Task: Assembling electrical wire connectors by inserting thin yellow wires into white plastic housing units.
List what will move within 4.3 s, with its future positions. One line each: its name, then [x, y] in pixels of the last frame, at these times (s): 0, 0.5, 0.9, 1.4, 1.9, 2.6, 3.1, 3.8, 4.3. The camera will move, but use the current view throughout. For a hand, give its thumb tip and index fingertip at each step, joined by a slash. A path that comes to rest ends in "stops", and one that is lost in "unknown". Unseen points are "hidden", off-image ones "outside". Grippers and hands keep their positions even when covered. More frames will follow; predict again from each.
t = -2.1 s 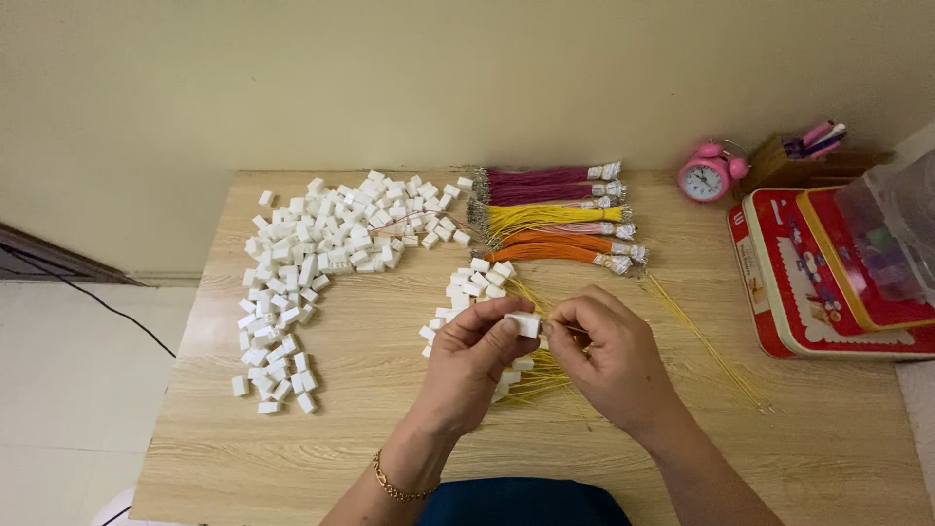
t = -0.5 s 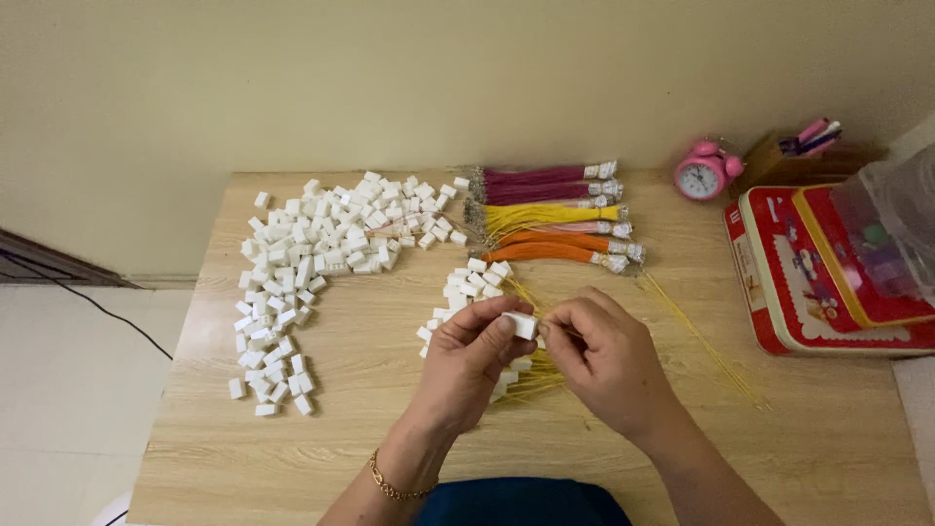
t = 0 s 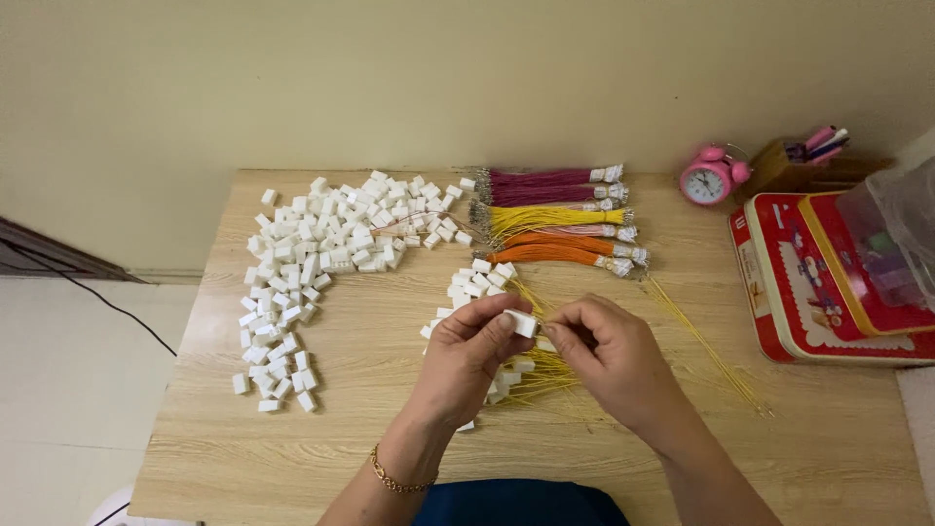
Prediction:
white plastic connector housing: [307, 400] [307, 400] [307, 400] [307, 400] [307, 400] [307, 400] [311, 375] [330, 345] [496, 291]
thin yellow wire: hidden hidden hidden hidden hidden hidden [658, 297] [669, 305] [611, 281]
left hand: [506, 321]/[515, 302] [507, 322]/[516, 304] [505, 315]/[509, 292] [508, 318]/[512, 298] [507, 316]/[511, 300] [380, 322]/[378, 306] [313, 392]/[290, 383] [341, 360]/[327, 345] [491, 299]/[496, 275]
right hand: [553, 338]/[547, 330] [547, 331]/[551, 332] [556, 327]/[553, 327] [546, 331]/[549, 335] [549, 328]/[550, 329] [650, 320]/[653, 313] [656, 322]/[665, 324] [670, 336]/[673, 339] [608, 290]/[606, 283]

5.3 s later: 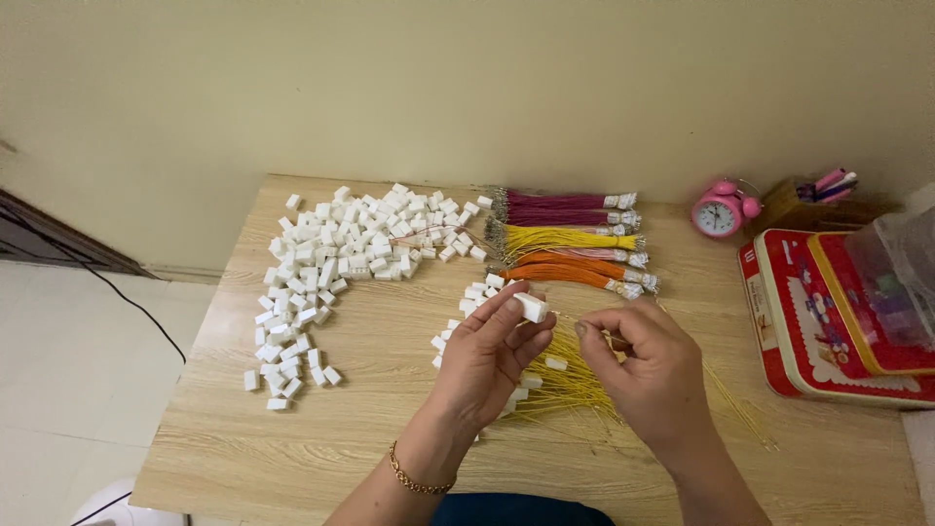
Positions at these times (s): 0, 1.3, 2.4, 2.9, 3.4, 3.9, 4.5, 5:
white plastic connector housing: [532, 307] [559, 323] [531, 317] hidden hidden hidden hidden hidden
thin yellow wire: [576, 321] [580, 334] [546, 331] hidden hidden hidden hidden hidden
white plastic connector housing: [317, 376] [317, 376] [317, 376] [317, 376] [316, 381] [315, 385] [499, 318] [515, 318]
thin yellow wire: hidden hidden hidden hidden [658, 336] [772, 302] [597, 324] [582, 337]
left hand: [512, 306]/[525, 285] [532, 323]/[538, 308] [509, 315]/[511, 305] [468, 345]/[456, 329] [326, 382]/[317, 378] [336, 391]/[332, 385] [492, 320]/[501, 295] [498, 313]/[509, 297]
right hand: [584, 335]/[584, 323] [581, 345]/[582, 340] [555, 341]/[557, 320] [657, 354]/[657, 349] [668, 353]/[674, 356] [784, 316]/[786, 311] [597, 333]/[601, 326] [585, 348]/[584, 337]

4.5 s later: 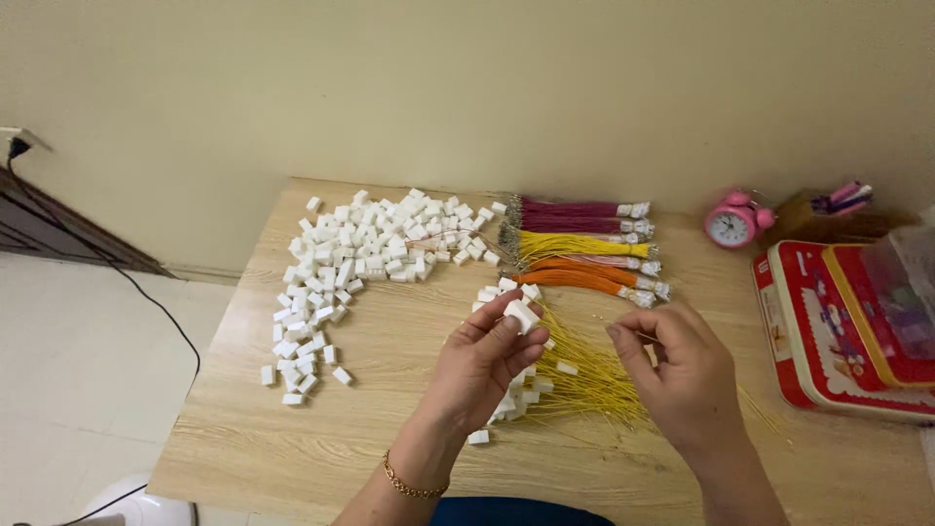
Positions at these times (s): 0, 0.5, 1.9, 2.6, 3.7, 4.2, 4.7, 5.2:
white plastic connector housing: [522, 316] [538, 315] [563, 335] [567, 334] [570, 345] stops
thin yellow wire: [617, 327] [601, 339] [598, 337] [592, 345] [591, 351] [589, 349] [594, 345] [586, 350]
left hand: [510, 320]/[519, 296] [516, 313]/[527, 298] [534, 343]/[545, 329] [526, 333]/[548, 326] [530, 345]/[547, 338] [528, 344]/[544, 335] [525, 335]/[541, 327] [524, 336]/[546, 330]
right hand: [616, 335]/[621, 329] [603, 350]/[603, 340] [606, 343]/[604, 335] [604, 348]/[604, 345] [580, 359]/[582, 356] [574, 353]/[574, 350] [584, 350]/[581, 350] [580, 349]/[581, 355]

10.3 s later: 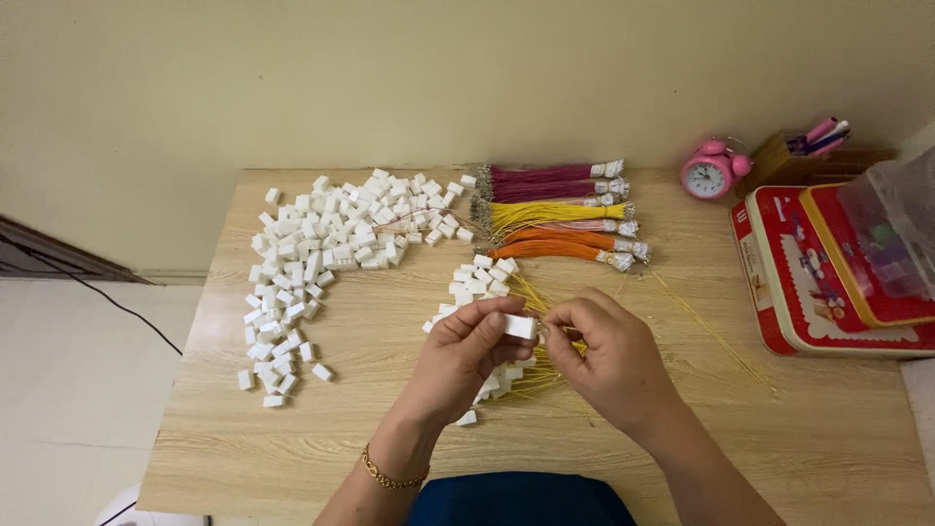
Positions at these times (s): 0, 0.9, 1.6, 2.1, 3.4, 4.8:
white plastic connector housing: [520, 326] [521, 334] [517, 335] [518, 337] [518, 345] hidden
left hand: [498, 318]/[518, 305] [502, 327]/[516, 316] [498, 329]/[511, 316] [501, 331]/[513, 319] [501, 339]/[514, 330] [479, 345]/[486, 338]
right hand: [548, 337]/[550, 334] [547, 337]/[549, 338] [546, 344]/[541, 340] [547, 344]/[544, 340] [543, 350]/[542, 346] [603, 321]/[608, 328]

